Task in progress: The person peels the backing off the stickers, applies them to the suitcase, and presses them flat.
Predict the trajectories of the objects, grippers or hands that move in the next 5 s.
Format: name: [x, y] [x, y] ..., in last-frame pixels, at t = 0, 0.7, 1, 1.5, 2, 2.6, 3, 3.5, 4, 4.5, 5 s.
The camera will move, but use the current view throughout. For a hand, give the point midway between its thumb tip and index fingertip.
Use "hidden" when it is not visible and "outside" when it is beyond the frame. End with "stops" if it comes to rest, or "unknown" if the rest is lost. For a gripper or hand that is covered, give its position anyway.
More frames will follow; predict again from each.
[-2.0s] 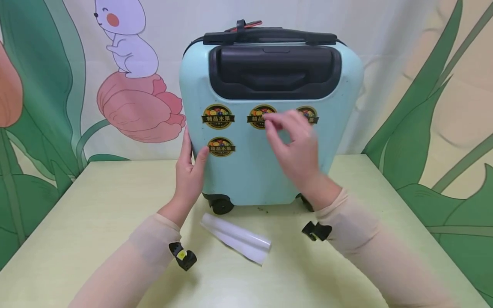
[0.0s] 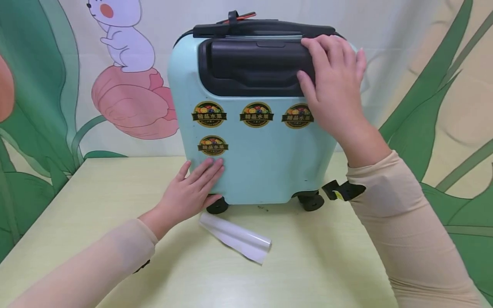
left hand: [226, 177] [233, 162] [234, 177] [233, 167] [227, 157] [232, 157] [229, 162] [222, 162] [228, 190] [229, 225] [223, 230]

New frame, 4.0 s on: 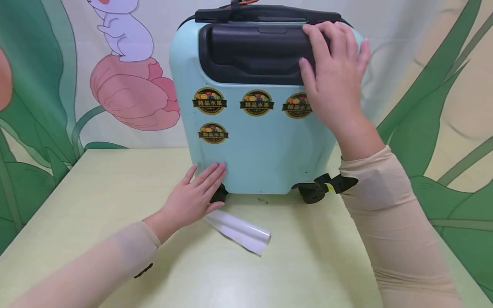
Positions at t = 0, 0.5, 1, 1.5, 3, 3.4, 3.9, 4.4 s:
white sticker backing sheet: [237, 229] [237, 229] [240, 231] [238, 218] [254, 229] [253, 236] [252, 235] [248, 235]
round black and gold fruit sticker: hidden hidden hidden [237, 220] [256, 215] stops
round black and gold fruit sticker: hidden hidden hidden [260, 206] [267, 191] [264, 196] [275, 204] [277, 207]
left hand: [227, 182] [229, 217] [222, 223] [229, 219] [253, 222] [253, 224] [247, 223] [245, 221]
right hand: [298, 50] [289, 79] [262, 201] [258, 215] [256, 226] [256, 227] [261, 219] [262, 217]

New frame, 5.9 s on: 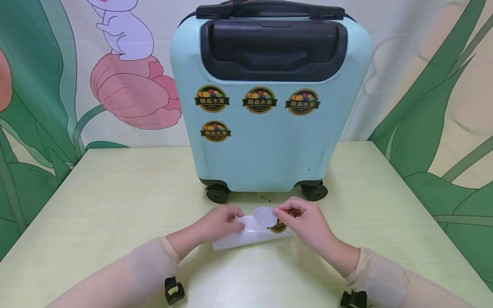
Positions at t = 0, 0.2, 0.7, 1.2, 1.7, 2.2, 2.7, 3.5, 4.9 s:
round black and gold fruit sticker: [265, 216] [266, 215] [265, 206] [266, 200] [266, 194] [263, 188] [262, 177] [256, 151] [252, 133]
round black and gold fruit sticker: [278, 226] [277, 227] [270, 217] stops
left hand: [244, 219] [244, 218] [252, 205] [264, 205] [256, 196] [251, 190] [245, 179] [221, 93] [232, 144]
right hand: [271, 208] [272, 206] [271, 200] [265, 204] [271, 194] [275, 188] [274, 177] [269, 154] [264, 139]

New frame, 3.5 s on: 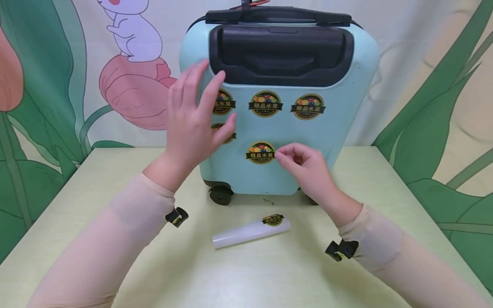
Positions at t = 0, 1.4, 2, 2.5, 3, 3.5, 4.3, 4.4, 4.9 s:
round black and gold fruit sticker: [260, 153] [256, 135] stops
left hand: [228, 96] [237, 146] [244, 149] [243, 147] [243, 149] [247, 149] [248, 149] [249, 145] [250, 153]
right hand: [274, 156] [268, 142] stops

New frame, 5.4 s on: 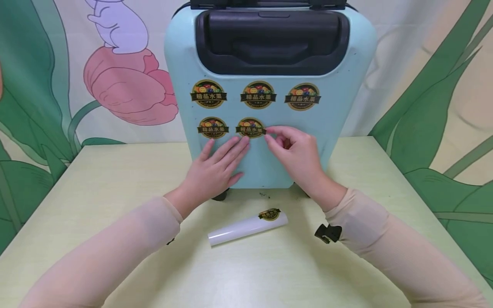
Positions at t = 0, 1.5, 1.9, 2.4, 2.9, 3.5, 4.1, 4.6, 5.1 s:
left hand: [247, 158] [255, 141] [254, 154] [256, 139] [257, 161] [267, 162] [262, 160] [261, 149] [257, 141]
right hand: [264, 137] [264, 137] [265, 136] [275, 95] [269, 85] stops

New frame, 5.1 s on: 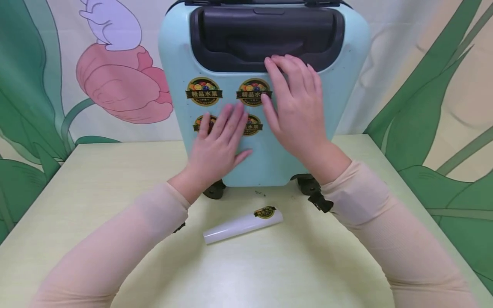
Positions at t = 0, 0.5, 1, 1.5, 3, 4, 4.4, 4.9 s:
white sticker backing sheet: [243, 227] [243, 227] [243, 227] [243, 227] [248, 225] [260, 237] stops
round black and gold fruit sticker: [265, 212] [265, 212] [265, 212] [265, 212] [265, 198] [264, 195] [264, 197] [268, 194]
left hand: [253, 139] [245, 159] [245, 179] [240, 196] [255, 209] [262, 204] stops

